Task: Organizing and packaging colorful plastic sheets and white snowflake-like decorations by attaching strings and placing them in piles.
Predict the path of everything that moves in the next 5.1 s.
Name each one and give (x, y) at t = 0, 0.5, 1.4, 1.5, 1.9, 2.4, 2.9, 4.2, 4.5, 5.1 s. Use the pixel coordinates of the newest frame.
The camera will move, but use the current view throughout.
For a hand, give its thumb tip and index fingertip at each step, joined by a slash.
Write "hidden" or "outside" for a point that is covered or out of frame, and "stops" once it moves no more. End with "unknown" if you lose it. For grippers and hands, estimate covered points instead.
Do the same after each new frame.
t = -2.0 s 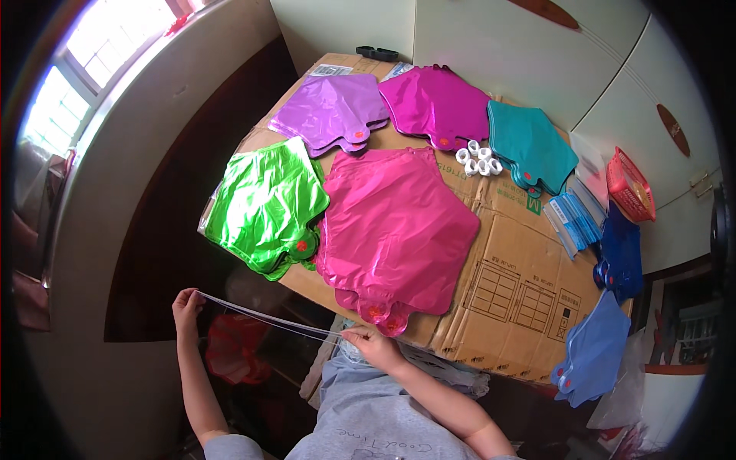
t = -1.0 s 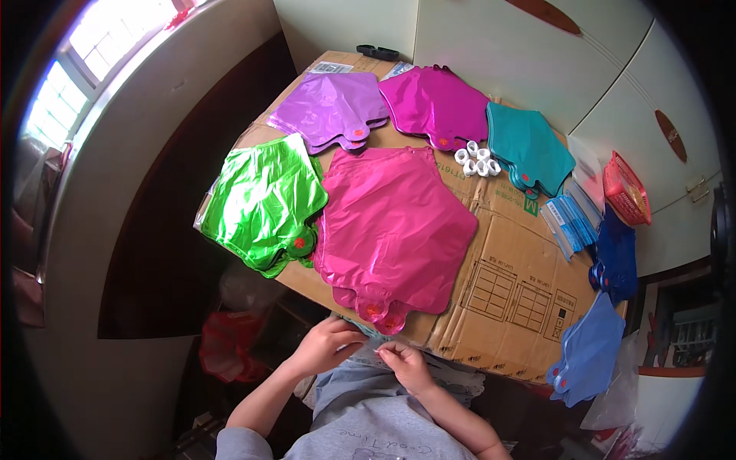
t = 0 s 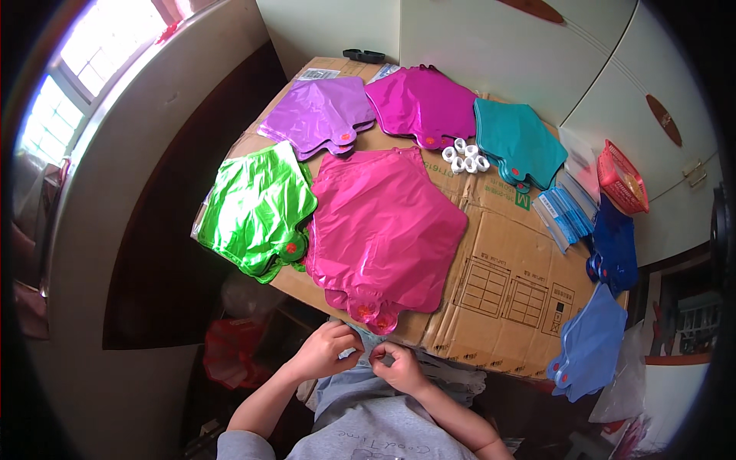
white ribbon strand (coil): (368, 354) (369, 355) (194, 313) (184, 327) (261, 341) (290, 353) (270, 344) (167, 279) (54, 265) (326, 324)
tangled bundle of white ribbons: (385, 357) (385, 357) (385, 357) (385, 357) (385, 357) (385, 357) (385, 357) (377, 357) (368, 363) (379, 363)
left hand: (357, 355)/(362, 347) (359, 357)/(362, 353) (159, 271)/(155, 273) (182, 288)/(174, 288) (247, 354)/(253, 352) (287, 361)/(297, 355) (268, 356)/(274, 344) (132, 261)/(137, 259) (27, 247)/(31, 238) (317, 320)/(328, 330)
right hand: (371, 361)/(371, 356) (372, 361)/(371, 356) (344, 397)/(340, 344) (317, 397)/(307, 329) (305, 339)/(298, 347) (307, 352)/(305, 348) (284, 364)/(283, 358) (439, 379)/(441, 379) (430, 381)/(432, 372) (382, 353)/(373, 349)

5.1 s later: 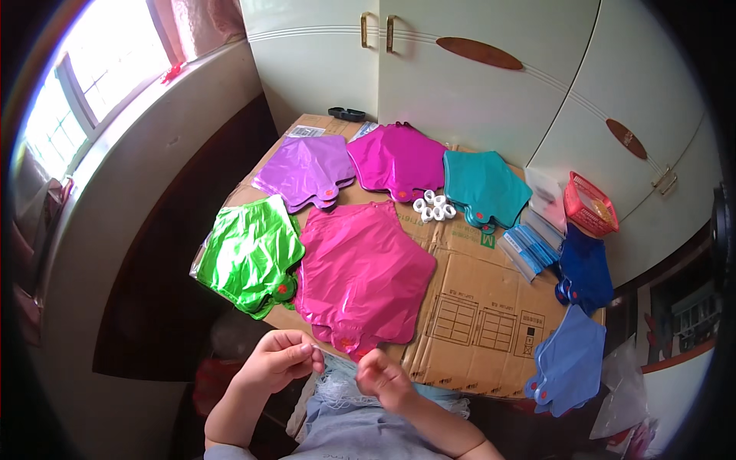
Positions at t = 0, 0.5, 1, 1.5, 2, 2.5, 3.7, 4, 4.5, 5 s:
white ribbon strand (coil): (314, 350) (335, 387) (307, 397) (298, 378) (293, 369) (296, 371) (97, 296) (207, 338) (330, 404) (348, 386)
tangled bundle of white ribbons: (343, 389) (343, 389) (343, 389) (343, 389) (343, 389) (343, 389) (357, 389) (356, 362) stops
left hand: (307, 346)/(316, 354) (326, 396)/(338, 390) (301, 402)/(309, 401) (294, 382)/(299, 376) (294, 381)/(300, 375) (300, 387)/(305, 378) (93, 297)/(93, 297) (199, 349)/(194, 352) (324, 404)/(330, 409) (344, 394)/(354, 391)
right hand: (363, 375)/(355, 372) (342, 375)/(343, 373) (317, 388)/(318, 385) (309, 390)/(311, 387) (310, 394)/(312, 391) (312, 390)/(313, 387) (408, 403)/(408, 395) (359, 420)/(356, 384) (354, 387)/(350, 388) (353, 413)/(355, 408)

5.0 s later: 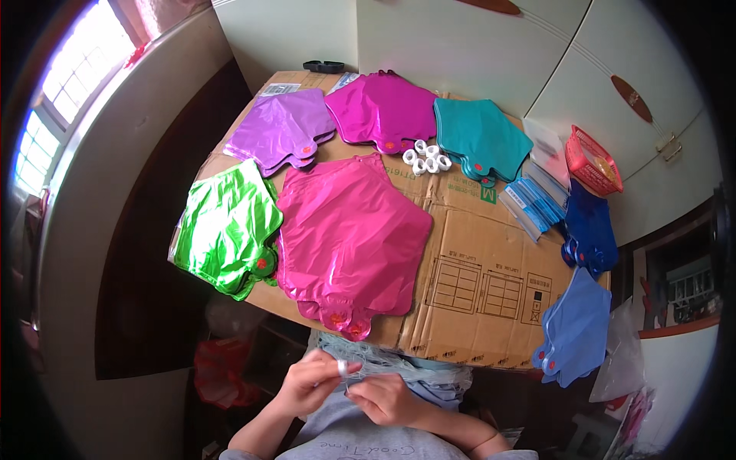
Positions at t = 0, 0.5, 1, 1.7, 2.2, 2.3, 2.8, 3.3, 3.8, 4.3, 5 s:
white ribbon strand (coil): (343, 368) (341, 388) (328, 399) (318, 366) (316, 364) (323, 357) (348, 376) (347, 382) (349, 384) (347, 369) (407, 155)
left hand: (339, 377)/(349, 373) (338, 399)/(346, 395) (332, 402)/(342, 398) (313, 372)/(314, 369) (316, 379)/(328, 362) (320, 374)/(335, 356) (344, 379)/(354, 385) (345, 390)/(352, 388) (349, 391)/(341, 374) (352, 370)/(349, 362) (403, 153)/(401, 146)
right hand: (350, 397)/(352, 392) (353, 387)/(355, 382) (350, 389)/(351, 386) (332, 382)/(335, 375) (325, 380)/(327, 373) (333, 372)/(338, 368) (351, 367)/(350, 360) (355, 390)/(349, 374) (356, 384)/(356, 379) (365, 366)/(367, 358) (423, 338)/(413, 324)

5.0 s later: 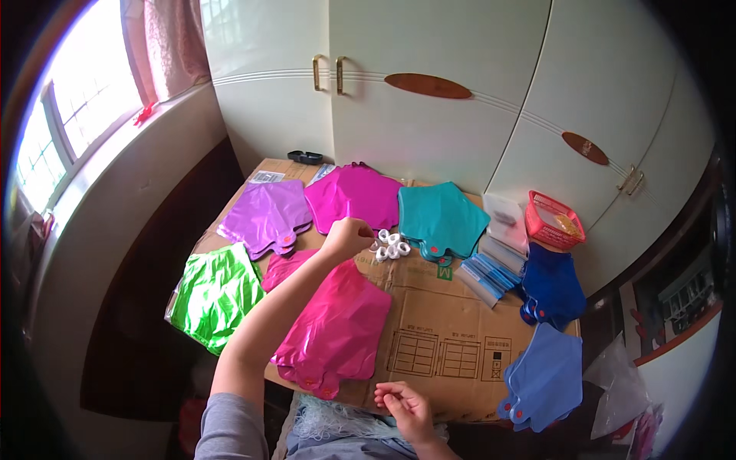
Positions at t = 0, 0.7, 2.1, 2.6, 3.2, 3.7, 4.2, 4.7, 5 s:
white ribbon strand (coil): hidden hidden hidden hidden (295, 416) (112, 390) (300, 448) (313, 422) (305, 441)
tangled bundle of white ribbons: (333, 420) (333, 420) (333, 420) (333, 420) (333, 420) (315, 422) (337, 425) stops
left hand: (371, 242)/(370, 236) (369, 283)/(373, 266) (250, 399)/(246, 393) (294, 416)/(294, 418) (293, 415)/(292, 413) (87, 369)/(87, 368) outside (310, 429)/(313, 424) (301, 442)/(306, 439)
right hand: (386, 396)/(378, 385) (395, 435)/(389, 426) (411, 435)/(402, 427) (423, 432)/(414, 422) (425, 433)/(416, 422) (377, 430)/(368, 424) outside/(312, 433) (330, 448)/(327, 444) (320, 441)/(317, 438)

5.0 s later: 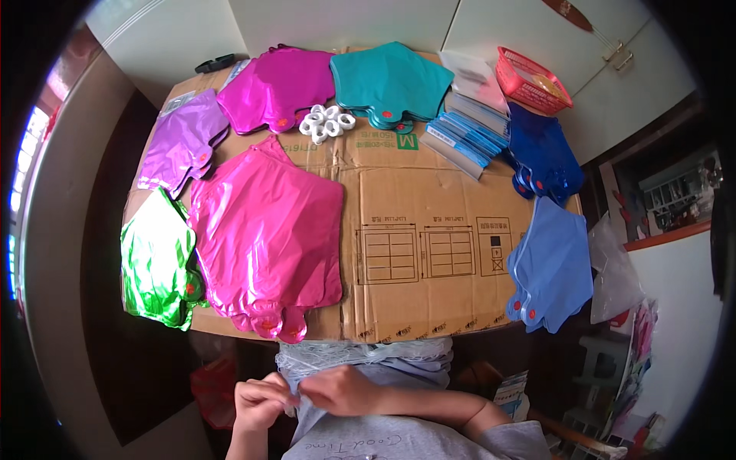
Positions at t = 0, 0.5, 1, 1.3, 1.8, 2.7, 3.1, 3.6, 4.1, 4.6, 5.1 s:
white ribbon strand (coil): (292, 401) (295, 410) (296, 409) (276, 399) (281, 379) (315, 349) (189, 343) (118, 356) (128, 374) (268, 410) (286, 378)
tangled bundle of white ribbons: (328, 358) (328, 358) (328, 358) (328, 358) (328, 358) (350, 357) (236, 354) (277, 353) (322, 355) stops
left hand: (286, 407)/(290, 400) (291, 413)/(294, 412) (290, 415)/(296, 410) (273, 405)/(280, 401) (288, 384)/(283, 379) (321, 350)/(314, 339) (190, 342)/(187, 337) (107, 358)/(106, 358) (121, 389)/(118, 388) (262, 418)/(269, 415) (284, 393)/(289, 386)
right hand: (309, 394)/(304, 391) (311, 394)/(309, 390) (308, 388)/(306, 385) (302, 391)/(299, 386) (314, 378)/(308, 349) (407, 364)/(406, 356) (312, 363)/(310, 354) (343, 347)/(338, 340) (319, 392)/(300, 358) (296, 374)/(297, 384) (298, 407)/(301, 402)

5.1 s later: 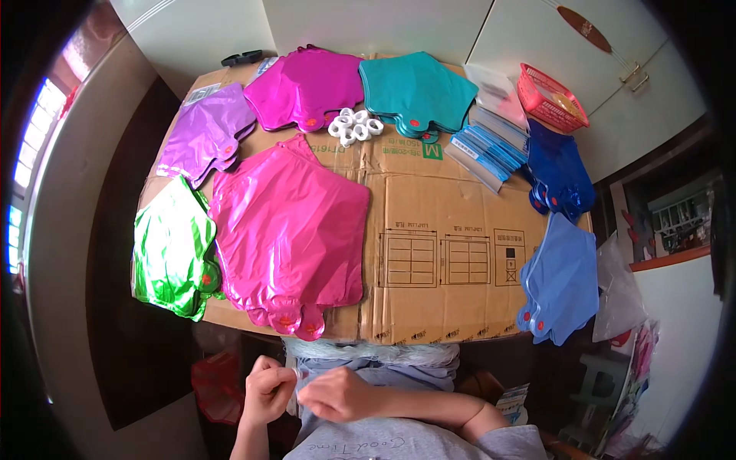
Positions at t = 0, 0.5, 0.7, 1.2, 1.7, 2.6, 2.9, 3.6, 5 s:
white ribbon strand (coil): (297, 375) (294, 375) (283, 383) (295, 398) (297, 381) (272, 340) (161, 332) (283, 382) (324, 380)
tangled bundle of white ribbons: (351, 353) (351, 353) (351, 353) (351, 353) (351, 353) (337, 350) (334, 348) (301, 358) (301, 358)
left hand: (294, 389)/(299, 383) (293, 384)/(299, 379) (281, 390)/(288, 385) (290, 404)/(298, 399) (290, 386)/(297, 378) (271, 347)/(267, 344) (153, 334)/(153, 337) (290, 391)/(285, 385) (319, 389)/(323, 385)
right hand: (308, 404)/(311, 400) (309, 393)/(308, 391) (304, 384)/(304, 382) (303, 381)/(305, 377) (305, 381)/(306, 374) (389, 355)/(383, 343) (414, 348)/(408, 338) (296, 392)/(280, 362) (323, 370)/(326, 367)

